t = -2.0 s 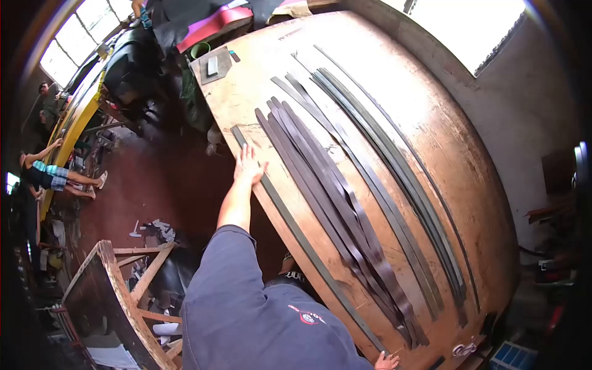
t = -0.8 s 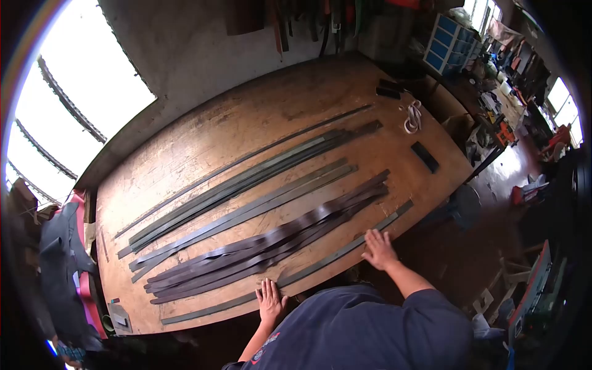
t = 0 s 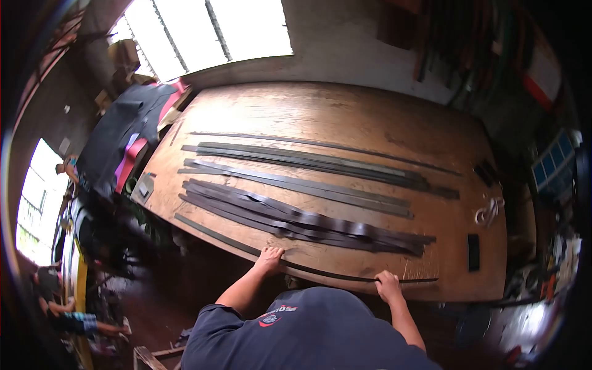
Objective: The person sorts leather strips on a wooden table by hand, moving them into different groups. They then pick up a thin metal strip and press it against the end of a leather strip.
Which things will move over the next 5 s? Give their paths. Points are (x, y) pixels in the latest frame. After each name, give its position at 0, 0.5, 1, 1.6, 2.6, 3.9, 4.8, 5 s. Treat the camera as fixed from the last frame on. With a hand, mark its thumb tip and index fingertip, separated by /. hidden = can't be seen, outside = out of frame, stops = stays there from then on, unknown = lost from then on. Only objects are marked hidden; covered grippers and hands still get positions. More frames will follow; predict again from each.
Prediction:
dark green leather strip: (296, 266) (276, 220) (275, 157) (274, 152) hidden hidden hidden hidden
olive leather strip: hidden hidden hidden hidden (282, 182) (246, 175) (240, 205) (236, 197)
olive leather strip: hidden hidden hidden hidden (230, 182) (230, 182) (241, 180) (252, 182)
left hand: (284, 266)/(282, 253) (194, 191)/(195, 185) (225, 168)/(216, 158) (229, 242)/(214, 242) (271, 245)/(262, 231) (261, 196)/(280, 199) (172, 165)/(172, 163) (173, 161)/(173, 158)
right hand: (375, 282)/(376, 278) (405, 231)/(410, 233) (358, 167)/(363, 166) (370, 175)/(376, 161) (350, 233)/(355, 219) (299, 186)/(297, 177) (360, 266)/(366, 264) (360, 253)/(367, 252)

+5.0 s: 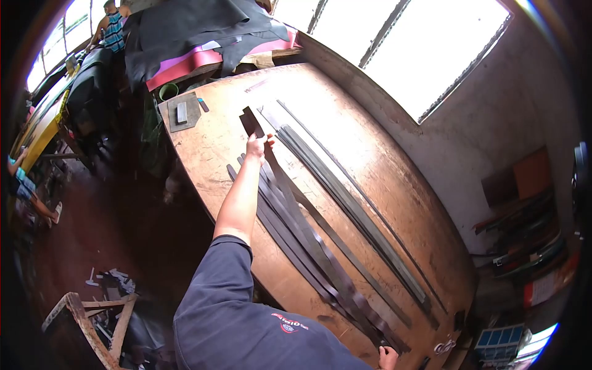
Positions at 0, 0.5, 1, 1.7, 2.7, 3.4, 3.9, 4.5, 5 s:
olive leather strip: (310, 238) (311, 233) (265, 254) (289, 301) stops
left hand: (264, 134)/(265, 130) (278, 127)/(279, 123) (236, 149)/(229, 140) (276, 248)/(266, 231) (316, 228)/(303, 211) (297, 178)/(289, 167) (285, 191)/(276, 177) (272, 267)/(259, 249) (270, 267)/(260, 252)
right hand: (381, 348)/(384, 348) (375, 353)/(378, 352) (365, 362)/(370, 363) (381, 302)/(388, 293) (387, 309)/(393, 303) (383, 300)/(391, 293) (378, 304)/(387, 298) (369, 324)/(377, 318) (358, 351)/(365, 347)

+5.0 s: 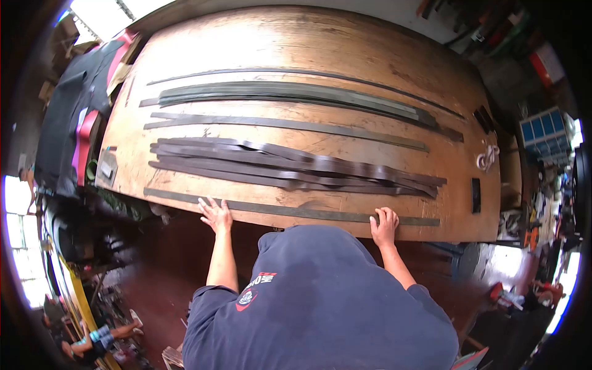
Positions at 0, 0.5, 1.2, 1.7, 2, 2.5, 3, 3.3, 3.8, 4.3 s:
brown leather strip: hidden (298, 186) (298, 186) (298, 186) (301, 185) (295, 184) (264, 192) (214, 169) (232, 178) (222, 179)
left hand: (224, 201)/(207, 197) (273, 190)/(271, 176) (273, 188)/(270, 180) (272, 189)/(271, 179) (272, 189)/(271, 178) (277, 194)/(270, 180) (270, 181)/(271, 172) (199, 166)/(199, 165) (144, 158)/(139, 161) (114, 154)/(111, 158)
right hand: (372, 219)/(378, 210) (370, 197)/(373, 187) (401, 197)/(403, 191) (420, 200)/(425, 190) (410, 204)/(414, 200) (309, 215)/(307, 208) (248, 229)/(241, 224) (334, 173)/(327, 170) (373, 197)/(375, 197) (385, 197)/(387, 198)

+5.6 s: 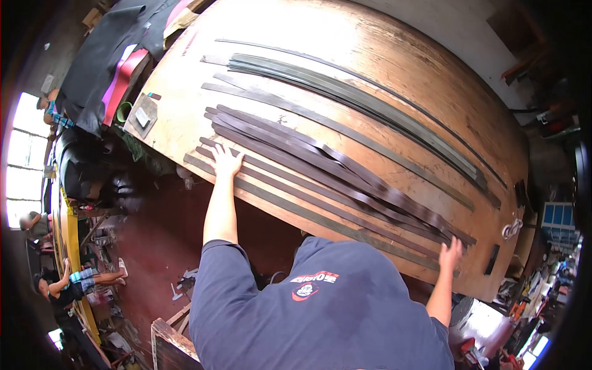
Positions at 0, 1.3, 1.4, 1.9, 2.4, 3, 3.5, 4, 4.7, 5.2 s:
brown leather strip: (310, 198) (340, 208) (340, 208) (340, 208) (340, 208) (299, 181) (305, 187) (302, 190) (304, 197) (305, 200)
left hand: (243, 154)/(222, 143) (328, 217)/(315, 199) (329, 219)/(316, 201) (333, 233)/(318, 216) (330, 235)/(315, 219) (234, 190)/(217, 187) (183, 162)/(179, 168) (180, 160)/(180, 164) stops
right hand: (444, 246)/(454, 237) (434, 252)/(437, 250) (439, 254)/(442, 251) (431, 278)/(434, 272) (433, 276)/(435, 271) (276, 199)/(273, 188) (228, 165)/(225, 156) (212, 163)/(211, 159) (202, 164)/(200, 162) (203, 165)/(202, 162)

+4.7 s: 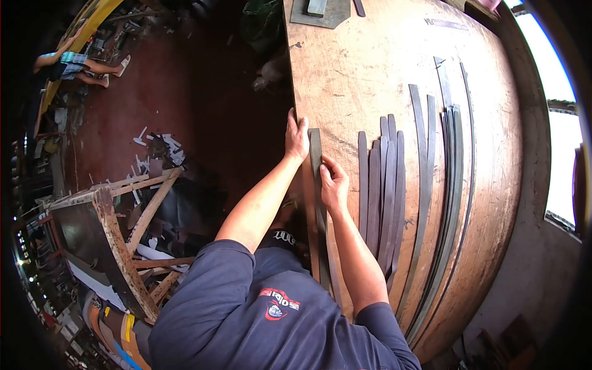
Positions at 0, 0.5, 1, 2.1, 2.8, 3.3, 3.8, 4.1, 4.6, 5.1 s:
left hand: (303, 117)/(293, 107) (308, 121)/(294, 107) (308, 122)/(293, 107) (309, 122)/(293, 108) (308, 122)/(294, 107) (308, 122)/(293, 108) (309, 122)/(293, 107) (309, 122)/(293, 108) (310, 122)/(292, 108) (324, 140)/(290, 111)

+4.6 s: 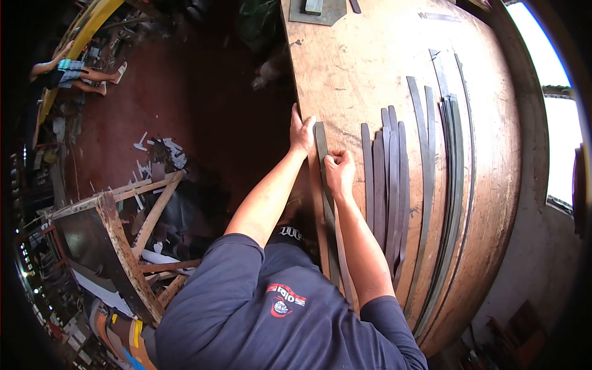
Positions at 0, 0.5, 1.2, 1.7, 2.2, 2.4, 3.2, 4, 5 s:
brown leather strip: (340, 240) (339, 243) (337, 247) (337, 247) (337, 248) (337, 249) (340, 260) stops
left hand: (313, 116)/(295, 103) (327, 133)/(293, 107) (327, 132)/(293, 106) (326, 133)/(294, 107) (326, 133)/(293, 108) (327, 134)/(293, 107) (329, 158)/(296, 130) stops
right hand: (329, 157)/(334, 154) (329, 157)/(335, 155) (325, 178)/(333, 170) (325, 177)/(330, 174) (326, 176)/(330, 175) (327, 177)/(331, 175) (329, 207)/(337, 191) (330, 210)/(332, 199) (330, 209)/(331, 199)

